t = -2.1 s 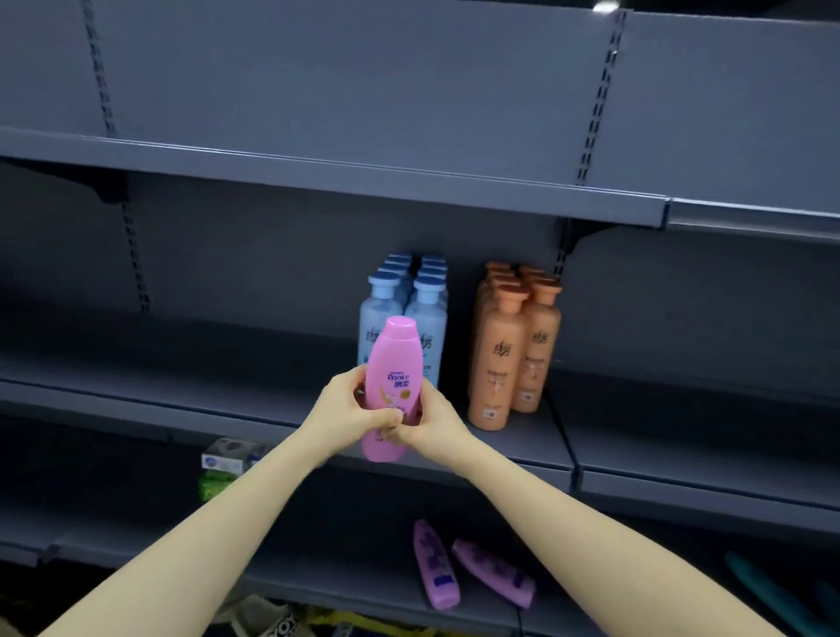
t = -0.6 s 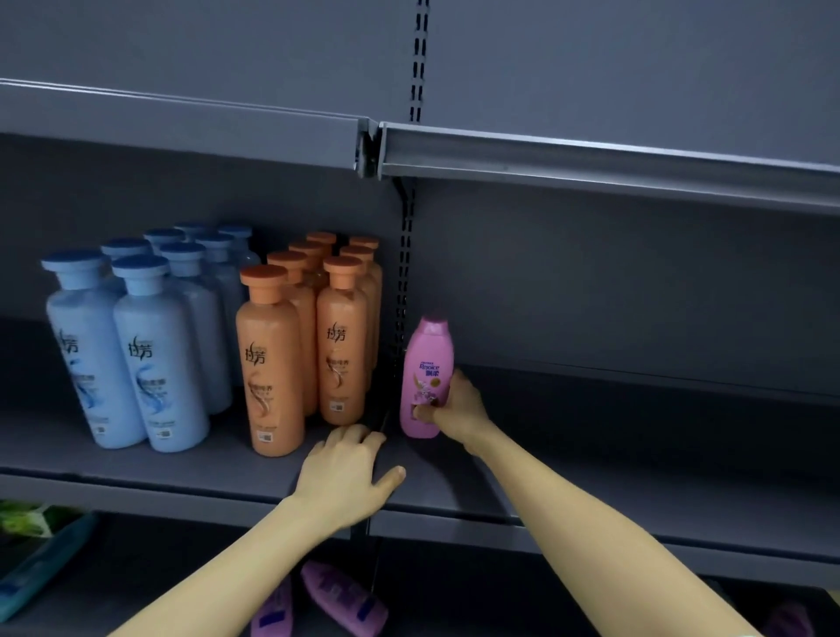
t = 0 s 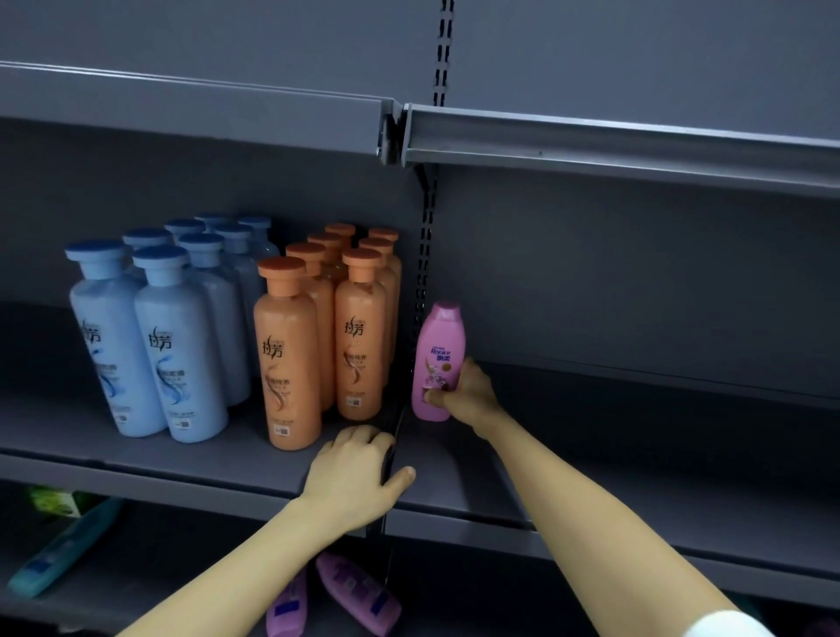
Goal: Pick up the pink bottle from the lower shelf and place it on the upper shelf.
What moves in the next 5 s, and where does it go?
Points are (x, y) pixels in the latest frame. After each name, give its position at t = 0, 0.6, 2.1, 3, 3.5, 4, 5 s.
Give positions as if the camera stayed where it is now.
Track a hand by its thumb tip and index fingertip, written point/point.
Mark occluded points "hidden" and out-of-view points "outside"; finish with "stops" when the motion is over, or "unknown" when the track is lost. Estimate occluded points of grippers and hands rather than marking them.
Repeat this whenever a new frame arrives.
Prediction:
pink shampoo bottle: (358, 594) (358, 594) (358, 594) (358, 594) (358, 594) (351, 587) outside
left hand: (412, 470)/(396, 429) (418, 469)/(398, 435) outside outside outside outside outside
right hand: (425, 399)/(440, 370) (427, 406)/(448, 377) outside outside outside (367, 634)/(382, 597) outside

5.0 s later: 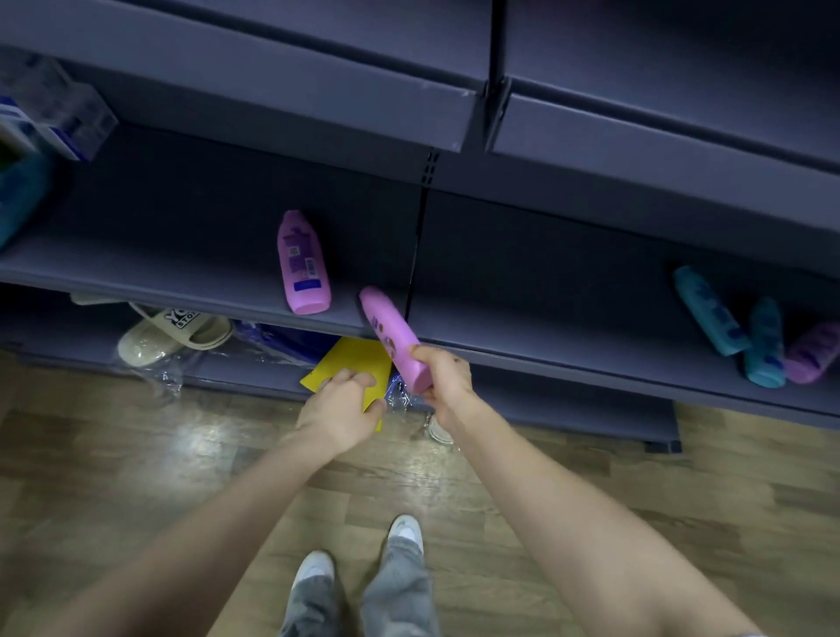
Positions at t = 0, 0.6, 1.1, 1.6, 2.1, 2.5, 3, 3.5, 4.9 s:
pink shampoo bottle: (395, 339) (410, 360) (431, 330) (445, 275) (625, 130) hidden outside outside outside
left hand: (379, 395)/(371, 374) (426, 370)/(430, 358) (450, 348)/(452, 326) (465, 312)/(469, 260) (589, 230)/(616, 121) (750, 133)/outside outside outside (596, 24)/outside
right hand: (408, 352)/(412, 352) (466, 377)/(448, 383) (507, 354)/(475, 360) (511, 352)/(480, 329) (555, 326)/(541, 247) (640, 214)/(636, 100) outside outside outside

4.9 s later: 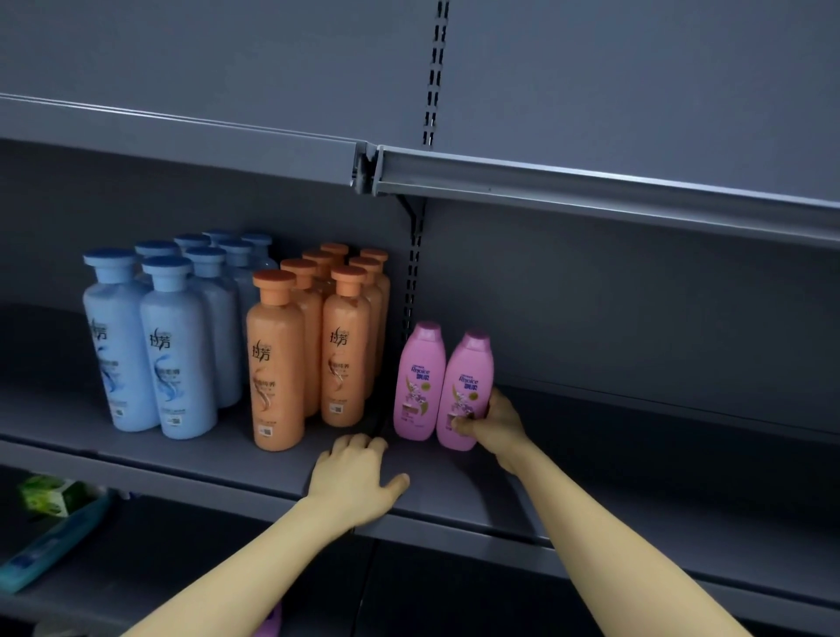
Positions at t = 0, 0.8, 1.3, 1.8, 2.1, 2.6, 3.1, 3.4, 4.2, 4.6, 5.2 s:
pink shampoo bottle: (270, 623) (270, 623) (270, 623) (270, 623) (270, 623) (270, 623) (270, 623) (270, 623) (270, 623) (256, 585) (229, 632)
left hand: (406, 469)/(386, 435) (426, 413)/(405, 355) (427, 414)/(415, 360) (420, 424)/(398, 380) (403, 473)/(381, 429) (287, 606)/(283, 537) outside outside outside outside outside
right hand: (449, 427)/(460, 396) (454, 437)/(462, 403) (461, 441)/(464, 407) (466, 443)/(486, 416) (453, 476)/(469, 446) (302, 610)/(335, 539) outside outside outside/(276, 614) (238, 633)/(284, 588) (241, 619)/outside

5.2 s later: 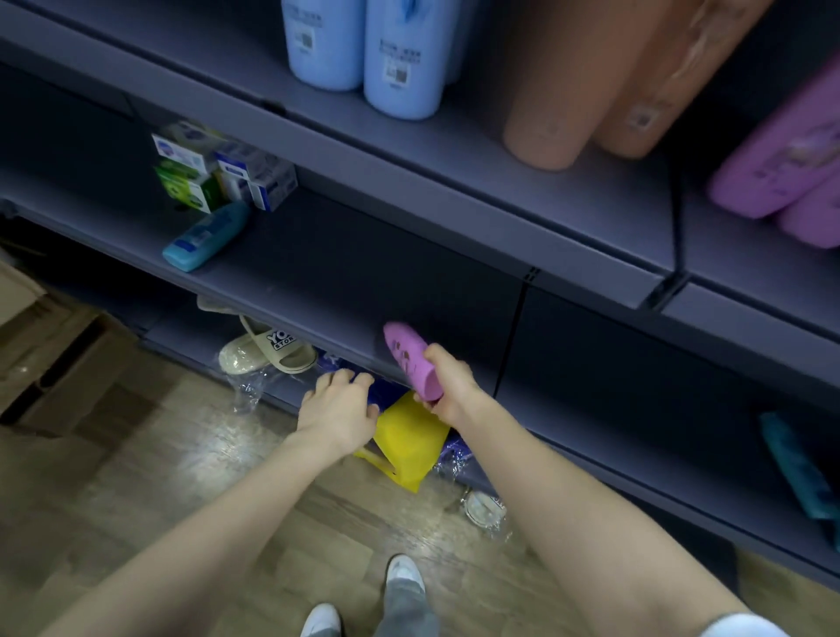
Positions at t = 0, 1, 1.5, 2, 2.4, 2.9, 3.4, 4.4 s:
pink shampoo bottle: (413, 360) (646, 283) outside outside outside outside outside outside
left hand: (375, 398)/(370, 368) (657, 325)/(665, 291) outside (817, 200)/(831, 134) (765, 220)/(798, 70) (763, 219)/(779, 86) (764, 214)/(777, 81) (721, 384)/(747, 262)
right hand: (420, 351)/(421, 366) (690, 333)/(623, 320) outside outside/(839, 258) outside outside outside outside

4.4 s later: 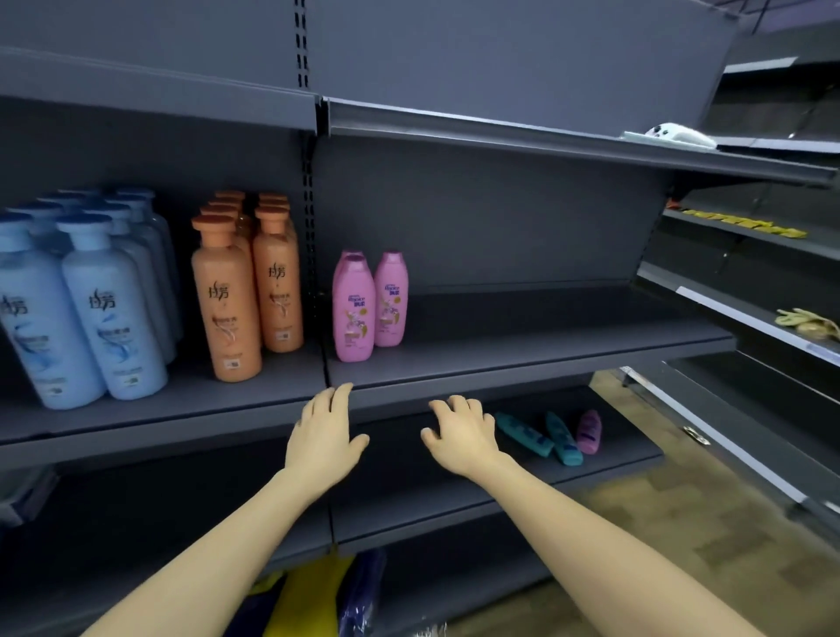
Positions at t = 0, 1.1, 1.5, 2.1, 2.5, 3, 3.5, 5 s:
left hand: (365, 428)/(344, 376) (614, 462)/(600, 418) (671, 456)/(658, 416) (677, 443)/(666, 409) (649, 422)/(638, 397) (635, 415)/(622, 390) (621, 434)/(599, 415) (587, 437)/(577, 432)
right hand: (426, 423)/(433, 400) (666, 470)/(666, 452) (724, 472)/(722, 458) (718, 447)/(721, 439) (684, 422)/(688, 417) (667, 417)/(668, 414) (644, 428)/(637, 423) (597, 431)/(595, 433)

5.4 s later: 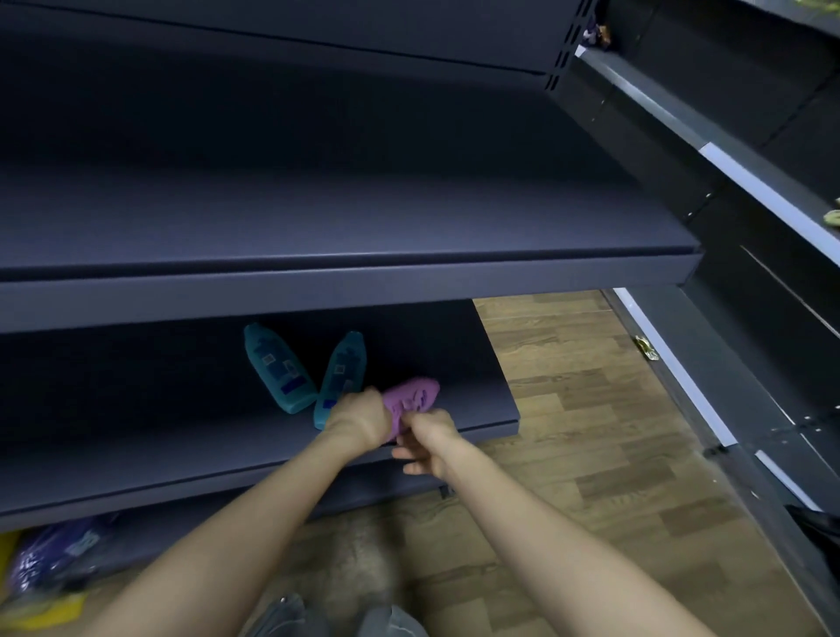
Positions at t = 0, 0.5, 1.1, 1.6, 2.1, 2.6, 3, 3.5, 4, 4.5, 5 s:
pink shampoo bottle: (407, 405) (381, 437) (108, 522) outside hidden hidden hidden hidden hidden hidden outside
left hand: (380, 402)/(372, 406) (335, 441)/(345, 449) (56, 635)/(78, 575) outside unknown
right hand: (402, 413)/(397, 423) (388, 431)/(386, 445) (99, 553)/(104, 515) outside unknown

